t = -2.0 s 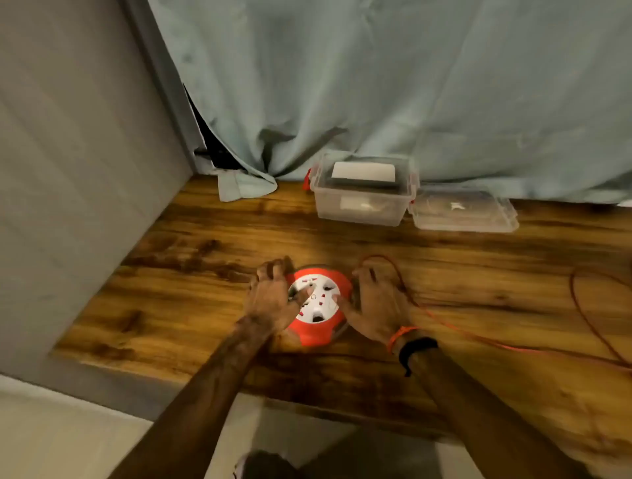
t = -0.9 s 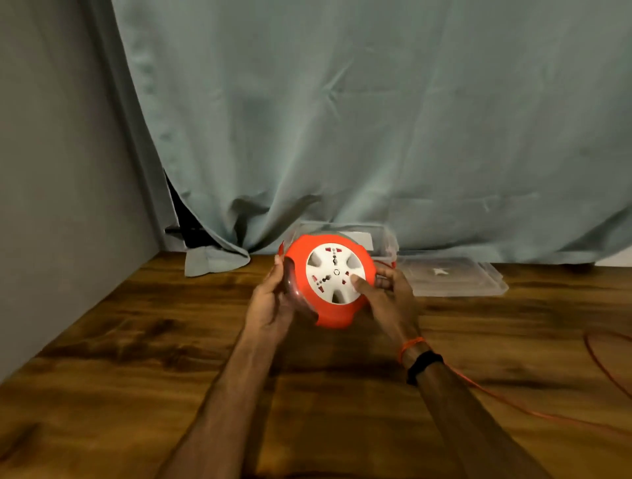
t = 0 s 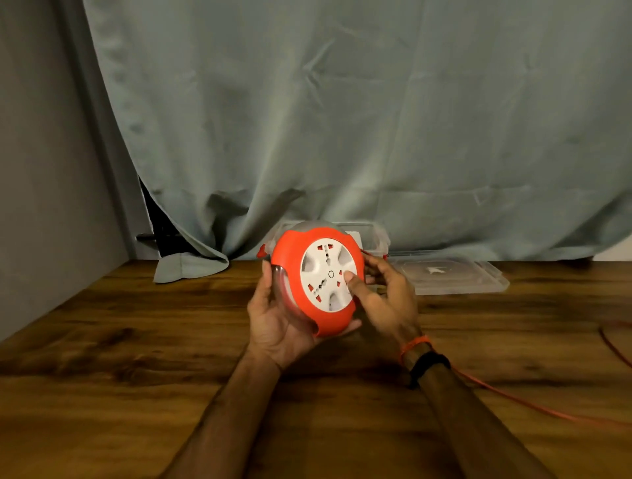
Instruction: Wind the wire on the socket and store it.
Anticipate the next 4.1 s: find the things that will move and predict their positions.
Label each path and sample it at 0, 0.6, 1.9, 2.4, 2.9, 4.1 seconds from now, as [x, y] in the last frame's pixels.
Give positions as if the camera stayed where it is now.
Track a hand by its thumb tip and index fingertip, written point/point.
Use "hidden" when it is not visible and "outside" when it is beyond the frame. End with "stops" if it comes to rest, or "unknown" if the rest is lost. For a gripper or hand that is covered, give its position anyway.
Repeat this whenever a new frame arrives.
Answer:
orange and white extension cord reel: [319, 278] [318, 281] [323, 284] [328, 291] stops
left hand: [275, 264]/[328, 259] [278, 266]/[328, 262] [282, 264]/[334, 260] [292, 266]/[345, 265] [298, 270]/[333, 258] [293, 267]/[331, 258]
right hand: [344, 272]/[357, 251] [334, 300]/[335, 259] [344, 302]/[339, 255] [344, 304]/[342, 256] [321, 296]/[357, 309] [318, 296]/[356, 310]

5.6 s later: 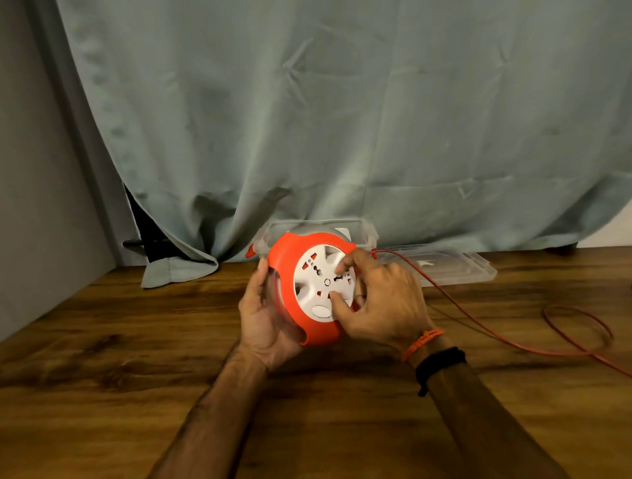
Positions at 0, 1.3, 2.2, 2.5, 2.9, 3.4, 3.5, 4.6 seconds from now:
right hand: [330, 294]/[338, 271] [345, 295]/[328, 255] [310, 290]/[343, 296] [344, 299]/[329, 252] [334, 306]/[337, 257] [314, 293]/[344, 295] [327, 292]/[339, 277] [320, 295]/[341, 287]

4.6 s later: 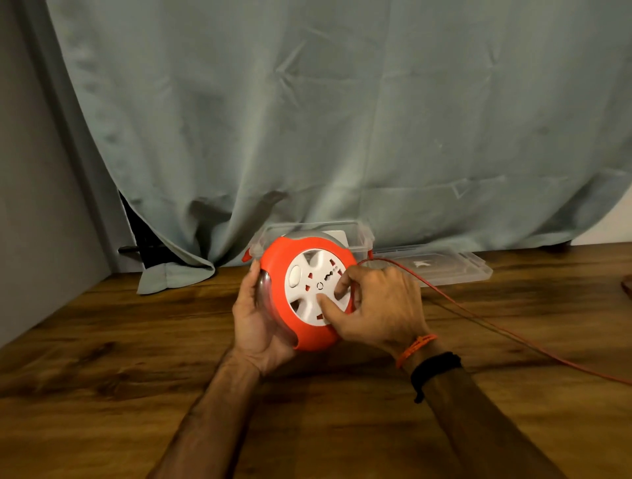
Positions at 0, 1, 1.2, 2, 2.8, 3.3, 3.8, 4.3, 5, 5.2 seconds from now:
orange and white extension cord reel: [310, 290] [316, 291] [310, 290] [317, 290] [316, 291] [324, 299] [310, 288] [316, 292] [311, 292] [309, 292]
left hand: [263, 265]/[312, 260] [270, 263]/[318, 260] [266, 263]/[317, 260] [274, 264]/[313, 254] [267, 260]/[334, 263] [284, 265]/[338, 267] [263, 262]/[314, 251] [268, 264]/[323, 256] [267, 264]/[317, 258] [266, 264]/[317, 257]
right hand: [317, 298]/[338, 289] [299, 301]/[344, 307] [313, 299]/[337, 293] [304, 303]/[346, 300] [345, 305]/[321, 256] [341, 308]/[331, 260] [312, 289]/[340, 303] [341, 301]/[324, 248] [315, 293]/[346, 306] [338, 306]/[324, 263]

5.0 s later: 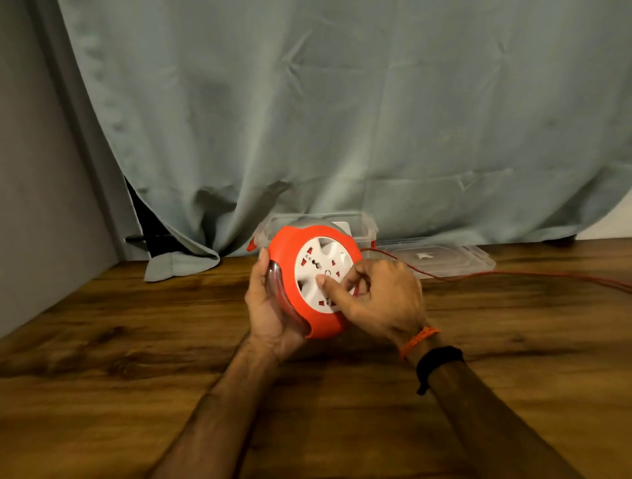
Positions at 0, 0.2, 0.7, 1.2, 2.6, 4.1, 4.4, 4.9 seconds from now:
left hand: [272, 251]/[321, 247] [272, 251]/[321, 245] [278, 253]/[330, 251] [283, 251]/[322, 245] [268, 250]/[314, 242] [269, 250]/[319, 244] [285, 252]/[332, 251] [287, 252]/[315, 239]
right hand: [319, 280]/[349, 294] [341, 294]/[328, 251] [341, 292]/[329, 243] [310, 282]/[346, 305] [325, 280]/[340, 282] [335, 290]/[339, 260] [339, 299]/[335, 249] [310, 283]/[349, 315]

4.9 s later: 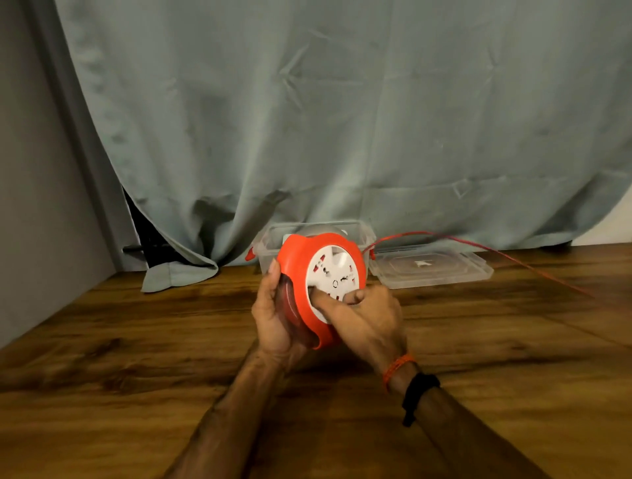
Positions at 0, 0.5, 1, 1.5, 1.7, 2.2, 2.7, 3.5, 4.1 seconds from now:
left hand: [286, 262]/[314, 248] [267, 259]/[313, 252] [283, 262]/[328, 259] [270, 260]/[318, 253] [272, 262]/[318, 253] [289, 264]/[337, 262] [285, 261]/[319, 252] [288, 261]/[332, 259] [283, 257]/[319, 251]
right hand: [309, 292]/[348, 324] [334, 297]/[339, 273] [338, 310]/[339, 260] [307, 282]/[346, 319] [327, 294]/[348, 293] [337, 316]/[340, 269] [306, 283]/[347, 324] [339, 311]/[339, 263] [329, 303]/[359, 328]

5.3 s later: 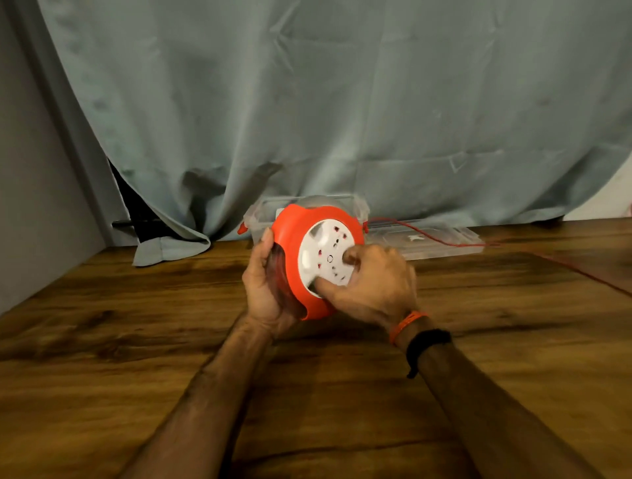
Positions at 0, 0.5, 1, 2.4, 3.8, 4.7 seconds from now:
left hand: [276, 227]/[311, 218] [259, 229]/[308, 220] [274, 230]/[326, 228] [277, 232]/[333, 233] [276, 229]/[321, 226] [271, 229]/[317, 225]
right hand: [311, 271]/[340, 262] [318, 257]/[338, 267] [330, 281]/[328, 234] [337, 274]/[327, 227] [327, 281]/[333, 235] [328, 274]/[336, 238]

